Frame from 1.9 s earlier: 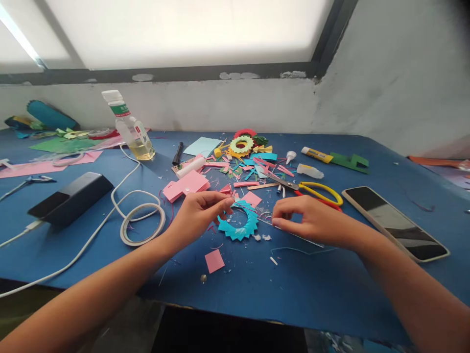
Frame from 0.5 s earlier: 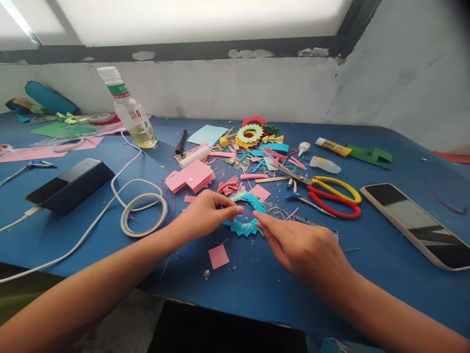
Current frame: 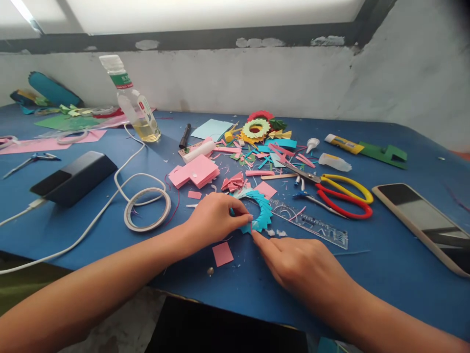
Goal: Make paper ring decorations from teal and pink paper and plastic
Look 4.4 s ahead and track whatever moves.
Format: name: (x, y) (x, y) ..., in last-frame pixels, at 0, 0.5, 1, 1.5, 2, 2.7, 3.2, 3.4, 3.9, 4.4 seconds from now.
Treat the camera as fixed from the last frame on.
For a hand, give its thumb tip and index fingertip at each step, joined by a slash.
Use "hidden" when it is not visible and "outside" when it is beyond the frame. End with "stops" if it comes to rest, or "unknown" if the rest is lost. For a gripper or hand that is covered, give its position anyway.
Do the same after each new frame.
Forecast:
left hand: (250, 215)/(248, 221) (248, 219)/(247, 225) (246, 221)/(245, 225) (246, 221)/(244, 224) (247, 218)/(246, 224) (247, 228)/(248, 230) (247, 230)/(252, 226) (247, 229)/(252, 226) (245, 230)/(249, 229) (244, 230)/(245, 234)
right hand: (272, 246)/(252, 236) (278, 254)/(250, 238) (280, 257)/(252, 242) (253, 250)/(253, 240) (257, 240)/(252, 234) (261, 238)/(252, 234) (263, 225)/(255, 232) (262, 221)/(256, 230) (261, 223)/(251, 224) (262, 222)/(252, 224)

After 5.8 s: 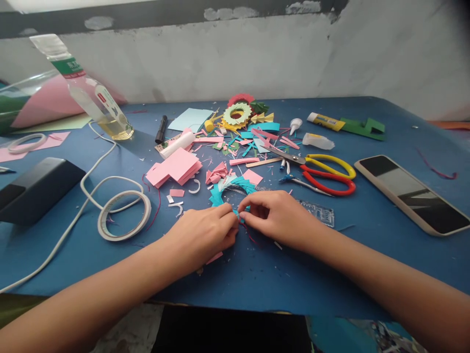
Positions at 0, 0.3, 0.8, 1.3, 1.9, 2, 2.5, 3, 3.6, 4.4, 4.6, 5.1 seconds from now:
left hand: (230, 228)/(229, 230) (233, 225)/(231, 224) (233, 215)/(230, 214) (236, 213)/(233, 213) (235, 213)/(234, 215) (236, 213)/(234, 216) (236, 210)/(234, 215) (236, 210)/(233, 213) (237, 210)/(235, 212) (233, 209)/(235, 213) (234, 208)/(234, 211) (232, 208)/(237, 210)
right hand: (246, 215)/(241, 217) (246, 216)/(240, 218) (242, 215)/(240, 218) (247, 222)/(240, 219) (247, 227)/(237, 226) (248, 227)/(237, 226) (246, 229)/(238, 227) (247, 231)/(238, 228) (242, 226)/(237, 226) (248, 217)/(240, 219) (246, 214)/(239, 217) (246, 213)/(240, 215)

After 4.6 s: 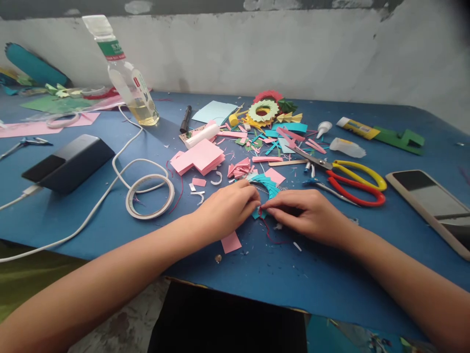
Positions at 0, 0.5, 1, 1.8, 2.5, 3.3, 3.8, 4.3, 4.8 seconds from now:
teal paper ring: (258, 195) (259, 194) (259, 194) (256, 190) (262, 195) (254, 191) (254, 191) (251, 190) (244, 190)
thin red string: (267, 228) (269, 229) (269, 228) (269, 228) (271, 225) (264, 213) (259, 206) (257, 205) (255, 204)
left hand: (258, 202)/(256, 206) (255, 202)/(260, 205) (258, 204)/(257, 207) (255, 217)/(255, 216) (257, 211)/(260, 210) (256, 224)/(261, 226) (260, 232)/(262, 224) (260, 231)/(256, 228) (258, 232)/(257, 227)
right hand: (270, 209)/(262, 211) (271, 209)/(262, 210) (270, 210)/(261, 210) (269, 206)/(266, 211) (273, 249)/(275, 237) (277, 242)/(277, 245) (276, 217)/(280, 224) (267, 203)/(261, 205) (263, 199)/(256, 204)

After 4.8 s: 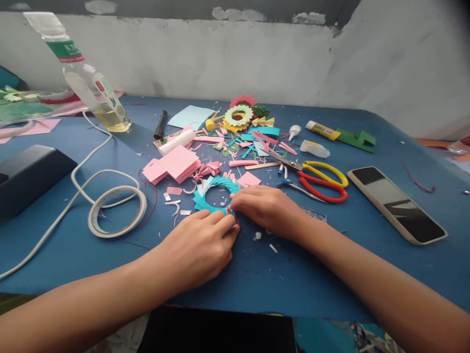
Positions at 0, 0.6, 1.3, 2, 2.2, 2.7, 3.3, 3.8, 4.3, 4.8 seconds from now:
teal paper ring: (218, 198) (224, 202) (236, 191) stops
thin red string: (230, 212) (235, 217) (230, 203) (232, 203) (232, 202) (231, 202) (232, 202) (232, 202) hidden hidden
left hand: (233, 241)/(234, 235) (233, 250)/(236, 241) (231, 231)/(235, 214) (231, 238)/(233, 224) (231, 237)/(232, 223) (232, 237)/(232, 223) (229, 234)/(230, 224) (225, 235)/(229, 227) stops
right hand: (237, 206)/(231, 212) (241, 207)/(236, 213) (244, 205)/(240, 208) (236, 200)/(235, 199) (237, 199)/(235, 198) (237, 198)/(235, 199) (239, 198)/(237, 200) (239, 197)/(236, 200) stops

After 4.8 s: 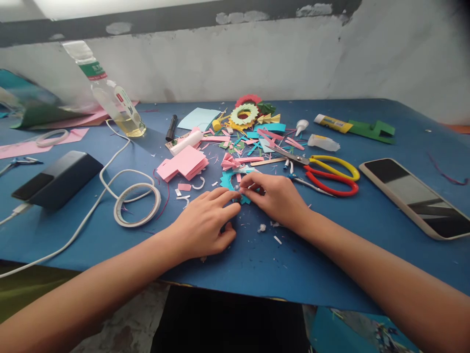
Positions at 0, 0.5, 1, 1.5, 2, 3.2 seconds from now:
right hand: (244, 190)/(241, 190) (245, 194)/(239, 190) (244, 199)/(235, 192) (244, 202)/(235, 196) (244, 197)/(238, 188) (240, 194)/(239, 188)

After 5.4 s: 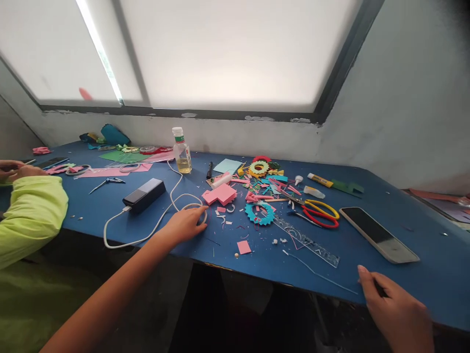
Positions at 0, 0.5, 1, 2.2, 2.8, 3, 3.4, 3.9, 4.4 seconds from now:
red and yellow scissors: (311, 210) (310, 209) (308, 199) (253, 222) (254, 223) (258, 219) (312, 218) (341, 225) (341, 225)
white tape roll: (193, 216) (199, 207) (203, 216) (208, 223) (209, 224) (208, 217) (186, 211) (187, 219) (187, 219)
left hand: (206, 224)/(209, 210) (201, 215)/(204, 212) (202, 219)/(206, 209) (211, 233)/(209, 215) (215, 235)/(211, 213) (214, 230)/(212, 203) (199, 224)/(206, 193) (254, 209)/(256, 204) (257, 211)/(260, 199)
right hand: (357, 271)/(364, 290) (318, 216)/(319, 209) (312, 208)/(317, 197) (249, 232)/(253, 215) (252, 230)/(255, 216) (255, 227)/(260, 216) (307, 218)/(318, 215) (292, 212)/(291, 213) (266, 205)/(269, 210)

